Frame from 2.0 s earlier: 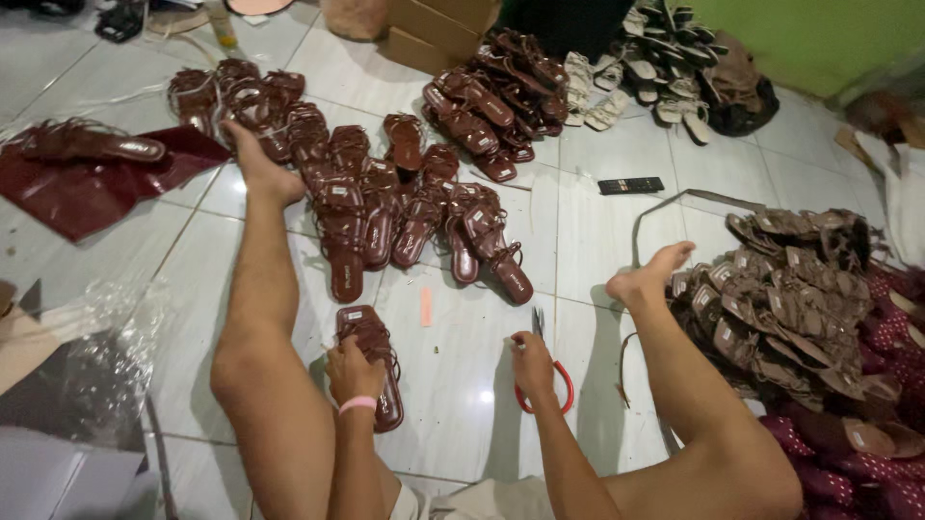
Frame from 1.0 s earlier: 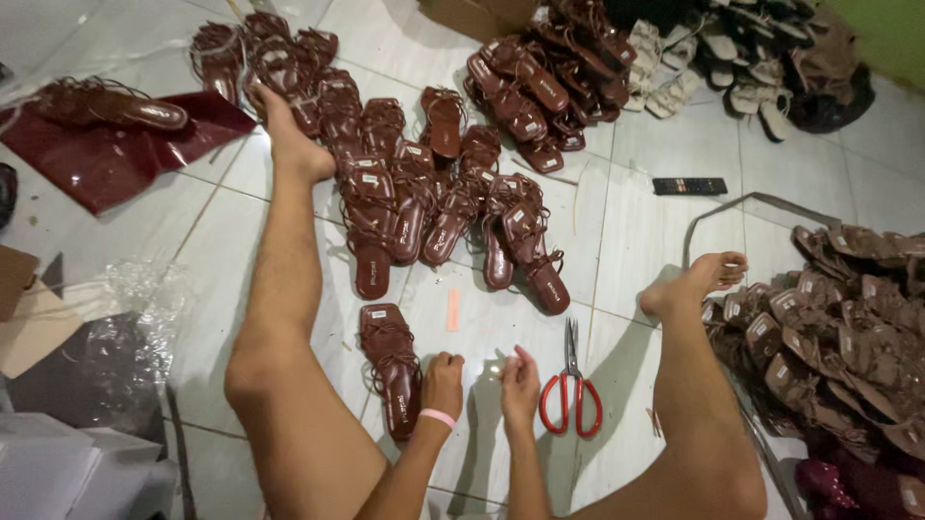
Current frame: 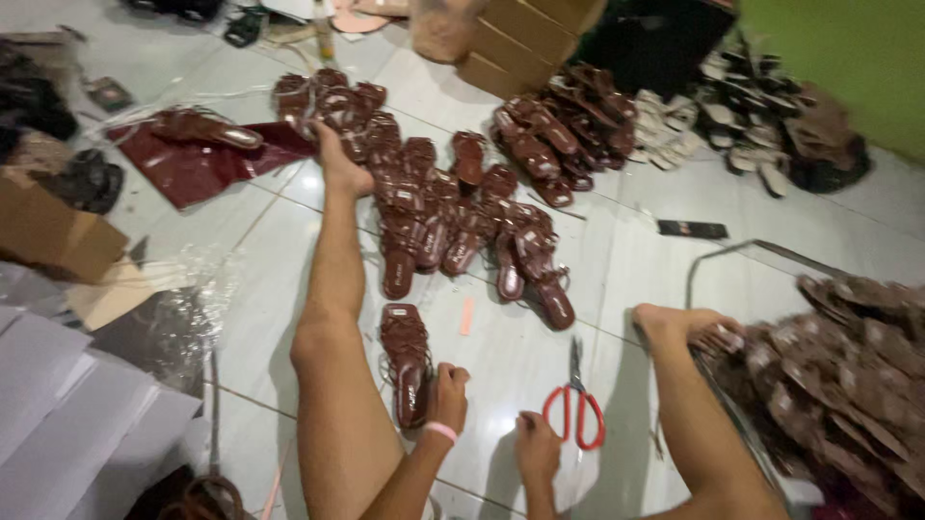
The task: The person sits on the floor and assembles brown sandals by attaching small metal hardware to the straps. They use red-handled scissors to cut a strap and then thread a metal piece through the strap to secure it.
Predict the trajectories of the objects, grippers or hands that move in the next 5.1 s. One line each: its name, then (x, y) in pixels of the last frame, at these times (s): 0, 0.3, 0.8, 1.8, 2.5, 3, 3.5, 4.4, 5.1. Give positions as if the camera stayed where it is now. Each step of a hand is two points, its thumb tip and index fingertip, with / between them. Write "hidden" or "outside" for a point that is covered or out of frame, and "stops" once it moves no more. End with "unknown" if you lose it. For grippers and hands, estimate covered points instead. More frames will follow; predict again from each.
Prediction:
brown strappy sandal: (406, 364) (406, 364) (406, 364) (456, 342) (459, 342) (460, 343) (461, 342) (463, 343) (463, 352)
red-handled scissors: (575, 396) (585, 390) (591, 387) (515, 367) (513, 366) (512, 371) (512, 375) (519, 408) (499, 431)
left hand: (462, 374)/(461, 374) (400, 369)/(407, 364) (427, 349)/(420, 348) (464, 353)/(462, 352) (464, 357)/(463, 357) (464, 358)/(463, 357) (464, 357)/(464, 355) (476, 363)/(466, 356) (477, 363)/(467, 359)
right hand: (521, 413)/(524, 409) (579, 395)/(595, 392) (573, 390)/(581, 392) (503, 388)/(528, 382) (499, 387)/(532, 382) (502, 391)/(526, 376) (499, 393)/(528, 387) (519, 402)/(499, 443) (497, 430)/(493, 455)

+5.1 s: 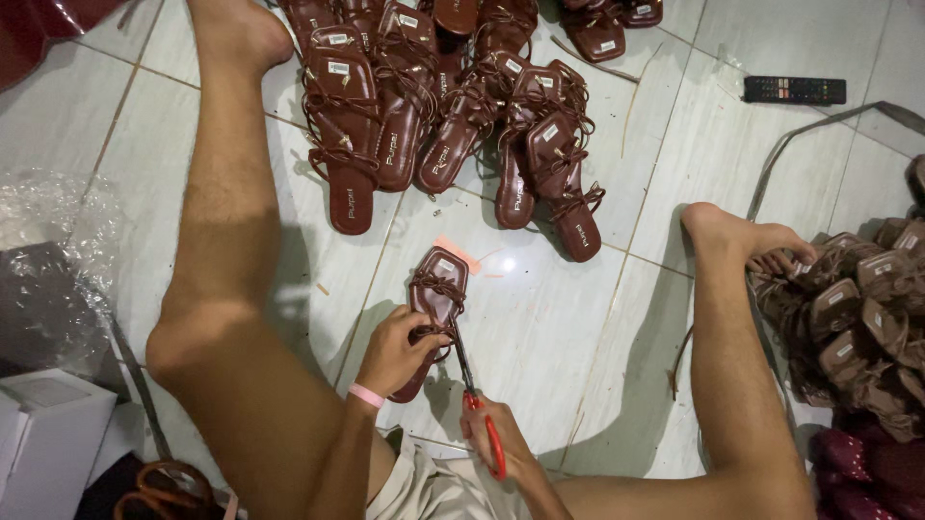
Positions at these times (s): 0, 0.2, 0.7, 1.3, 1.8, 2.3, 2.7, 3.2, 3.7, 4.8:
brown strappy sandal: (431, 313) (431, 313) (434, 315) (431, 324) (431, 324) (431, 324) (431, 324) (426, 336) (467, 425) outside
red-handled scissors: (473, 397) (472, 396) (480, 398) (603, 354) stops
left hand: (446, 339)/(434, 330) (446, 339)/(433, 330) (446, 338)/(432, 330) (403, 322)/(398, 305) (389, 336)/(384, 317) (390, 331)/(389, 318) (416, 320)/(414, 310) (432, 337)/(429, 332) (453, 474)/(454, 466) outside
right hand: (469, 401)/(465, 419) (472, 399)/(466, 418) (482, 396)/(479, 426) (588, 362)/(606, 376) (541, 338)/(548, 333) (516, 313)/(527, 309) (522, 309)/(526, 308) (466, 350)/(459, 350) (513, 458)/(497, 445) outside

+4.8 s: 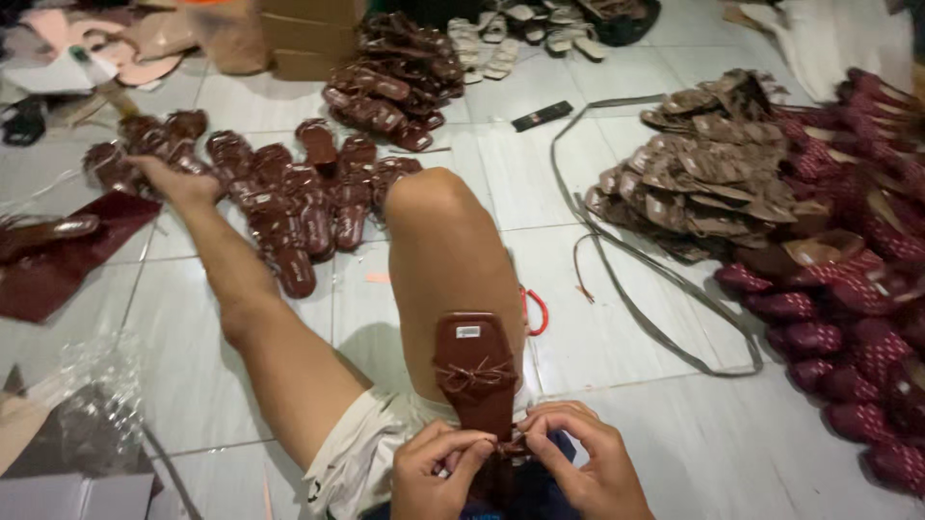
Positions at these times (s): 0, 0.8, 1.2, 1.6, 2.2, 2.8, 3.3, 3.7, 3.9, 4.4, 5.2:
brown strappy sandal: (478, 397) (492, 405) (491, 404) (495, 407) (498, 405) (491, 400) (494, 405) (494, 406) (495, 410) (487, 401) (488, 401)
left hand: (485, 446)/(485, 436) (500, 468)/(496, 449) (494, 463)/(492, 446) (494, 466)/(494, 442) (495, 469)/(498, 455) (488, 460)/(490, 439) (439, 447)/(449, 400) (413, 428)/(417, 405) (409, 430)/(410, 406) (419, 437)/(422, 420) (474, 453)/(472, 415)
right hand: (534, 442)/(535, 440) (517, 456)/(517, 451) (512, 458)/(508, 452) (513, 461)/(514, 456) (513, 476)/(511, 467) (502, 462)/(511, 451) (511, 452)/(516, 440) (510, 445)/(517, 438) (514, 443)/(520, 436) (510, 445)/(517, 437) (511, 454)/(516, 446)

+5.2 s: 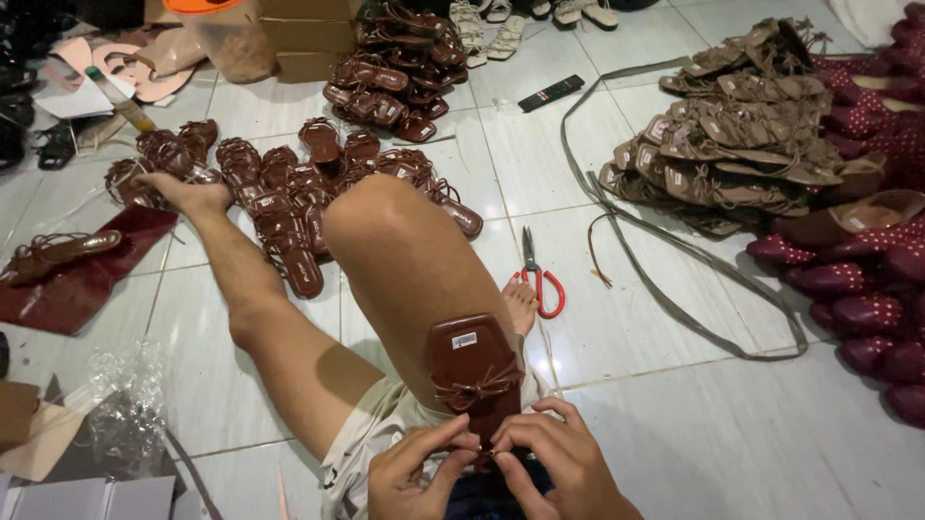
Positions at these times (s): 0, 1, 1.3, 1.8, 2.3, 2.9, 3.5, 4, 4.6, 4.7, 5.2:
small gold metal strap tip: (483, 452) (480, 454) (481, 453) (482, 454) (489, 465) (489, 469) (487, 464) (488, 470) (490, 461) stops
left hand: (469, 455)/(461, 416) (466, 453)/(467, 437) (470, 453)/(468, 441) (469, 455)/(463, 454) (472, 462)/(463, 467) (468, 463)/(457, 480) (465, 460)/(450, 478) (467, 467)/(459, 475) (477, 461)/(474, 443) (481, 464)/(478, 450) (473, 466)/(476, 455)
right hand: (502, 453)/(506, 445) (494, 461)/(500, 452) (493, 460)/(500, 453) (490, 460)/(499, 451) (498, 470)/(509, 470) (497, 475)/(508, 478) (499, 478)/(509, 469) (503, 480)/(507, 471) (506, 475)/(508, 463) stops

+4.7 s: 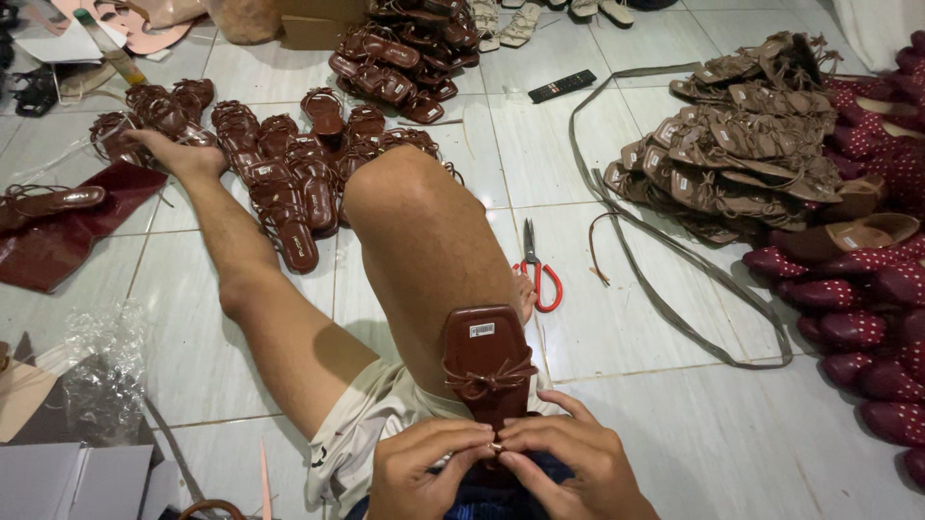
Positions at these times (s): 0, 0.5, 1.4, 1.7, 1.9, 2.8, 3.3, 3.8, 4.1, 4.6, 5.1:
brown strappy sandal: (490, 390) (491, 388) (491, 388) (491, 389) (491, 387) (491, 387) (519, 389) (545, 402) (558, 409) (576, 419) (534, 460)
small gold metal strap tip: (496, 446) (497, 446) (494, 444) (494, 442) (494, 443) (501, 443) (525, 449) (548, 463) (561, 471) (583, 485) (583, 485)
left hand: (485, 446)/(483, 432) (477, 448)/(482, 438) (487, 443)/(484, 439) (486, 444)/(481, 439) (486, 444)/(479, 436) (497, 447)/(488, 441) (515, 458)/(502, 447) (399, 288)/(392, 282) (435, 296)/(430, 289) (411, 294)/(414, 287) (420, 298)/(417, 291)
right hand: (508, 457)/(513, 448) (507, 455)/(511, 445) (505, 449)/(509, 445) (504, 449)/(509, 440) (508, 457)/(515, 438) (513, 443)/(517, 440) (534, 463)/(540, 451) unknown

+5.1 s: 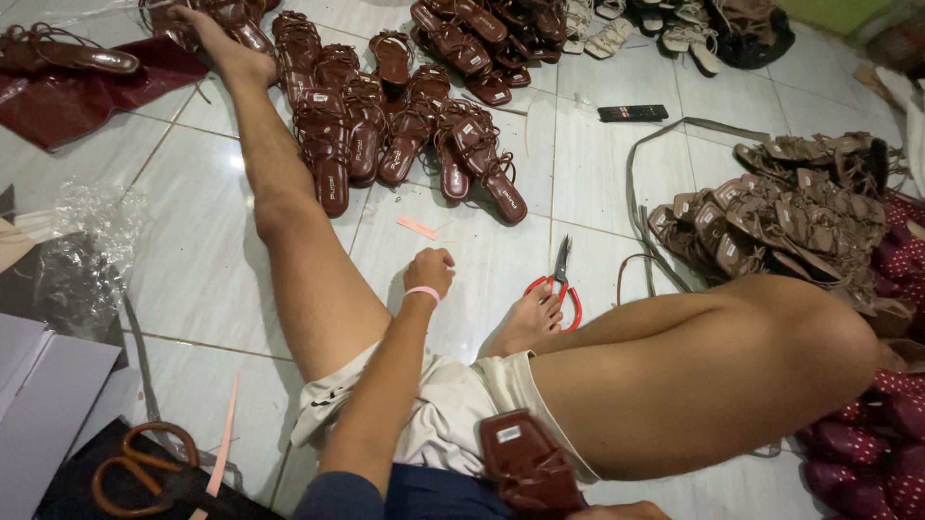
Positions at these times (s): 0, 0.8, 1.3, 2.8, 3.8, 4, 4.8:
brown strappy sandal: (532, 467) (524, 467) (503, 458) (421, 294) stops
left hand: (452, 274)/(451, 265) (486, 304)/(487, 300) (404, 230)/(409, 231) (408, 203)/(410, 198) (398, 199)/(396, 199) (398, 202)/(397, 203) (395, 208)/(392, 208)
right hand: outside/(559, 515) outside/(551, 509) (527, 511)/(525, 485) (416, 189)/(415, 184) (418, 191)/(416, 183) (421, 202)/(421, 194) (464, 237)/(457, 225)

